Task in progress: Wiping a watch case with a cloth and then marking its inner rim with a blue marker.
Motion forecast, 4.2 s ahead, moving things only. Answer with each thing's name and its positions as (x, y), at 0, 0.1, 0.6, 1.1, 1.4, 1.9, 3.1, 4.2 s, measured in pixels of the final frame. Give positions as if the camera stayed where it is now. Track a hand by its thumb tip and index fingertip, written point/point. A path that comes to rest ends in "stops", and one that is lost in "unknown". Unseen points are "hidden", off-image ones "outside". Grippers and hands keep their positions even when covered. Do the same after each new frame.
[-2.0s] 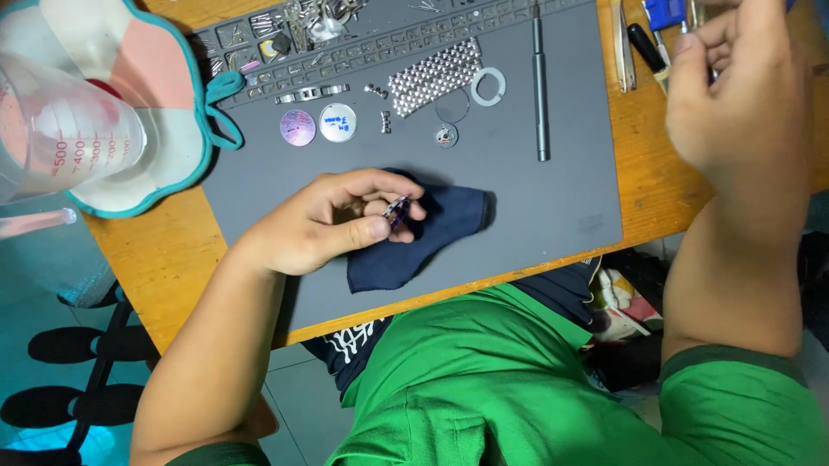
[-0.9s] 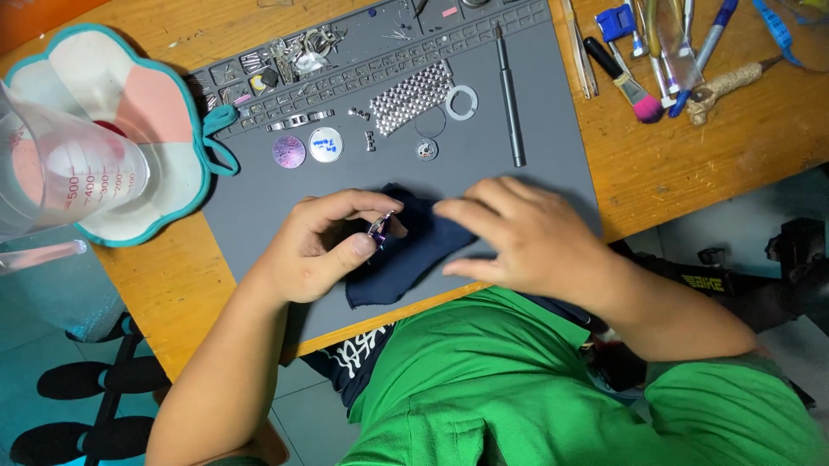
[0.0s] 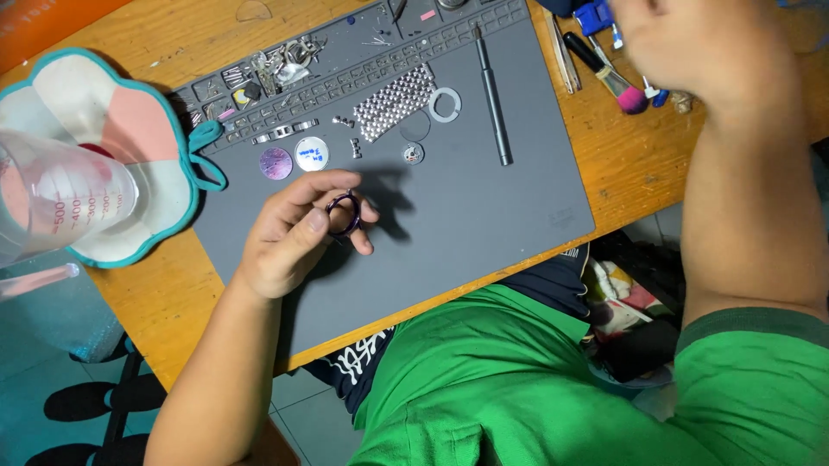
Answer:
metal watch case with purple rim: (342, 214) (352, 213) (374, 226) (369, 215) (364, 184) (342, 166) (339, 161) (345, 178)
dark navy cloth: (542, 28) (558, 4) (558, 4) (558, 4) (558, 4) (558, 4) hidden hidden
blue and silver marker: (672, 53) (672, 53) (679, 56) (617, 62) (481, 92) (501, 51) (435, 142) (432, 153)
translucent blue marker cap: (697, 6) (697, 6) (692, 7) (607, 38) (469, 86) (434, 117) stops
left hand: (322, 221)/(357, 184) (331, 223)/(369, 188) (360, 229)/(392, 211) (355, 224)/(385, 199) (342, 199)/(371, 148) (312, 169)/(357, 135) (316, 175)/(324, 184) (314, 171)/(367, 159)

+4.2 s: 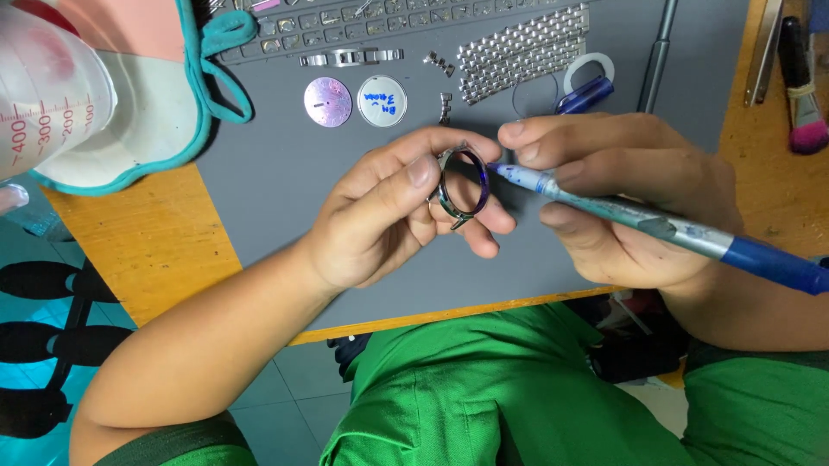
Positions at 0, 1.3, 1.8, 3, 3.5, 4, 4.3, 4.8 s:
blue and silver marker: (661, 225) (601, 249) (593, 251) (610, 250) (604, 249) (590, 250) (589, 258) (572, 262)
left hand: (428, 171)/(494, 156) (441, 178)/(490, 165) (443, 182)/(489, 160) (453, 192)/(493, 159) (453, 184)/(496, 157) (442, 171)/(498, 163) (441, 172)/(502, 167) (437, 166)/(500, 159)
right hand: (546, 207)/(564, 172) (518, 216)/(528, 193) (521, 221)/(522, 197) (531, 216)/(528, 195) (522, 211)/(523, 187) (516, 217)/(520, 199) (509, 222)/(521, 210) (504, 229)/(507, 208)

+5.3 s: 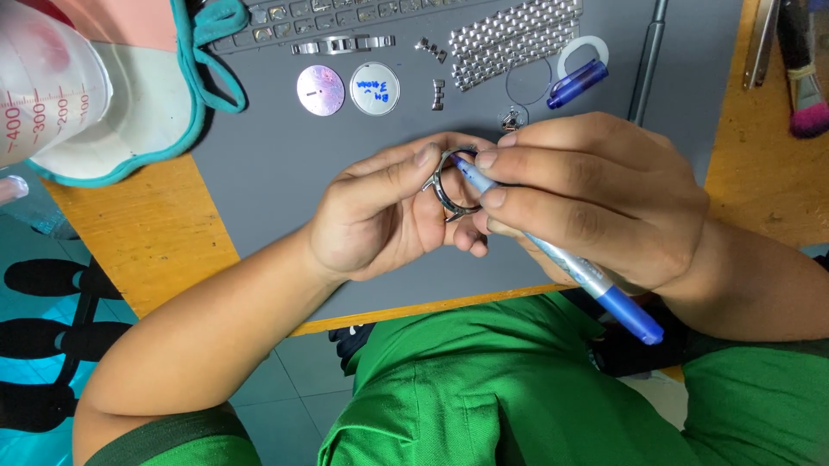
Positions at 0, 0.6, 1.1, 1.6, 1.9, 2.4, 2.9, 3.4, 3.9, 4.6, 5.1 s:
metal watch case with purple rim: (457, 183) (456, 185) (460, 189) (462, 197) (468, 203) (476, 203) (478, 194) (474, 186) (467, 177) (464, 166) (459, 172)
blue and silver marker: (557, 250) (559, 251) (570, 258) (584, 260) (604, 264) (619, 246) (623, 228) (623, 233) (613, 230) (607, 226) (588, 236)
left hand: (429, 156)/(491, 149) (429, 156)/(492, 150) (432, 163)/(497, 157) (435, 170)/(499, 170) (438, 183)/(500, 172) (446, 202)/(512, 179) (447, 200)/(510, 171) (444, 205)/(500, 158) (442, 198)/(488, 148) (446, 186)/(478, 137) (438, 169)/(476, 140)
right hand: (483, 212)/(491, 196) (481, 210)/(490, 198) (480, 225)/(491, 215) (485, 232)/(497, 223) (508, 259)/(502, 236) (521, 251)/(512, 228) (519, 238)/(511, 212) (522, 223)/(513, 201) (517, 213)/(511, 187) (517, 200)/(513, 170) (514, 191)/(505, 172)

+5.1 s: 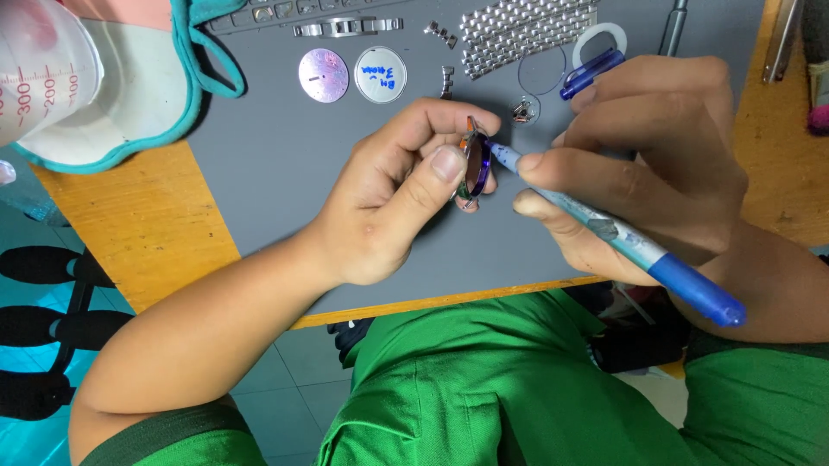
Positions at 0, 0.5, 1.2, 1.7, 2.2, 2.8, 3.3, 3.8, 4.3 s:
metal watch case with purple rim: (474, 163) (463, 160) (478, 179) (479, 182) (483, 184) (487, 184) (486, 184) (489, 180) (481, 173)
blue and silver marker: (613, 233) (668, 214) (646, 226) (638, 232) (654, 223) (660, 216) (658, 226) (652, 226) (662, 211)
left hand: (452, 159)/(492, 128) (434, 126)/(494, 139) (450, 144)/(489, 168) (462, 154)/(484, 176) (467, 160)/(489, 168) (469, 170)/(494, 163) (472, 174)/(494, 162) (471, 175)/(496, 157) (469, 175)/(492, 143)
right hand: (533, 184)/(524, 163) (556, 198)/(572, 159) (534, 194)/(539, 169) (528, 198)/(533, 175) (532, 197)/(538, 171) (533, 191)/(541, 172) (535, 202)/(541, 177) (534, 204)/(542, 177) (539, 190)/(545, 166)

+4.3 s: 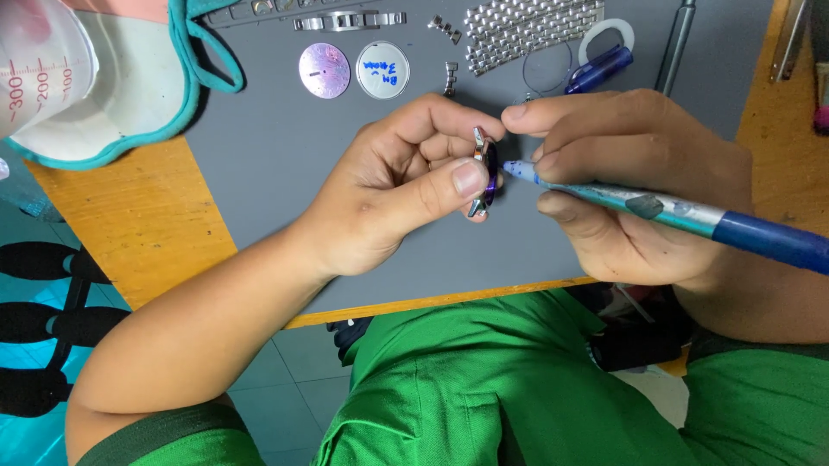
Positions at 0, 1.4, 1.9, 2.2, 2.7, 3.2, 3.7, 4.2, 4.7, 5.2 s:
blue and silver marker: (670, 212) (665, 217) (654, 224) (655, 225) (647, 228) (655, 223) (662, 225) (641, 232) (654, 228) (679, 218)
left hand: (472, 175)/(496, 142) (484, 184)/(501, 137) (483, 187)/(500, 135) (483, 188)/(502, 133) (481, 190)/(501, 133) (482, 194)/(501, 134) (483, 197)/(501, 132) (484, 197)/(497, 131) (486, 202)/(498, 132) (491, 207)/(499, 133)
right hand: (544, 190)/(550, 165) (542, 199)/(541, 171) (546, 201)/(544, 173) (549, 199)/(543, 170) (544, 201)/(541, 175) (545, 197)/(544, 171) (543, 201)/(544, 178) (544, 201)/(541, 178) (544, 202)/(540, 179) (554, 197)/(555, 176)

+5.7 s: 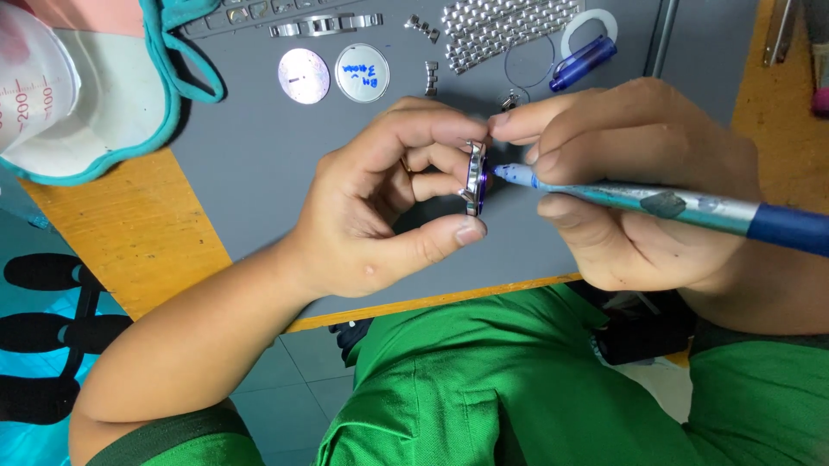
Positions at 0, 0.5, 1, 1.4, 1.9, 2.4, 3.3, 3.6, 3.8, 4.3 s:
metal watch case with purple rim: (475, 177) (474, 177) (473, 181) (475, 184) (477, 192) (477, 193) stops
blue and silver marker: (667, 205) (643, 240) (656, 229) (654, 237) (657, 228) (656, 231) (661, 214) (656, 225) (647, 223) (638, 232)
left hand: (471, 233)/(471, 135) (471, 235)/(466, 136) (473, 235)/(465, 139) (475, 237)/(471, 143) (480, 237)/(474, 150) (484, 229)/(475, 155) (481, 233)/(474, 147) (483, 227)/(474, 157) stops
right hand: (548, 198)/(552, 160) (527, 212)/(527, 180) (535, 206)/(531, 171) (535, 205)/(532, 176) (534, 207)/(535, 178) (535, 213)/(530, 182) (543, 209)/(546, 172) (535, 209)/(539, 177) (528, 212)/(526, 177) (515, 211)/(516, 180)

